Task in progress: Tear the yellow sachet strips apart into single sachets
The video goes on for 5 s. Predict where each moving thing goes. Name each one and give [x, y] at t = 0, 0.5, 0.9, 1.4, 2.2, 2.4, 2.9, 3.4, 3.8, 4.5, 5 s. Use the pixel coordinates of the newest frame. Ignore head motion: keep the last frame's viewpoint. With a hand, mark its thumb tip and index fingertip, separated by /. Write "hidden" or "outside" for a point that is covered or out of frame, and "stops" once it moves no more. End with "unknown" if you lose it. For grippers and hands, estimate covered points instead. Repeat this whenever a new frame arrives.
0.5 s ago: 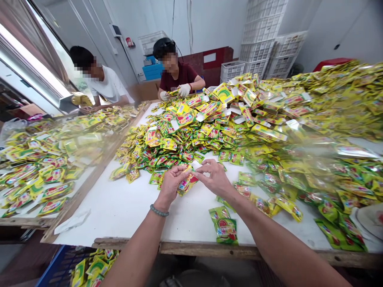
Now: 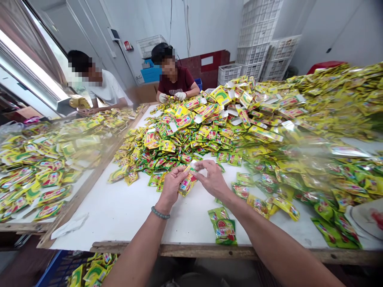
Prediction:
yellow snack box with red and green print: [187, 180] [187, 172] [189, 180] [188, 181] [187, 182] [188, 181] [184, 181] [184, 184] [104, 259] hidden hidden
yellow snack box with green arc: [117, 175] [117, 175] [117, 175] [117, 175] [117, 175] [117, 175] [117, 175] [117, 175] [117, 175] [123, 174] [177, 200]
left hand: [191, 171]/[189, 170] [184, 165]/[179, 160] [193, 174]/[189, 166] [189, 171]/[183, 166] [189, 172]/[187, 166] [188, 171]/[186, 166] [186, 170]/[184, 166] [188, 172]/[185, 166] [126, 237]/[131, 225] [124, 178]/[130, 168] [159, 187]/[161, 180]
right hand: [193, 173]/[192, 169] [194, 167]/[193, 161] [195, 170]/[192, 170] [191, 171]/[188, 171] [195, 171]/[190, 171] [196, 171]/[191, 171] [194, 173]/[190, 175] [188, 175]/[183, 170] [191, 174]/[188, 170] [205, 173]/[202, 167] [204, 171]/[202, 163]

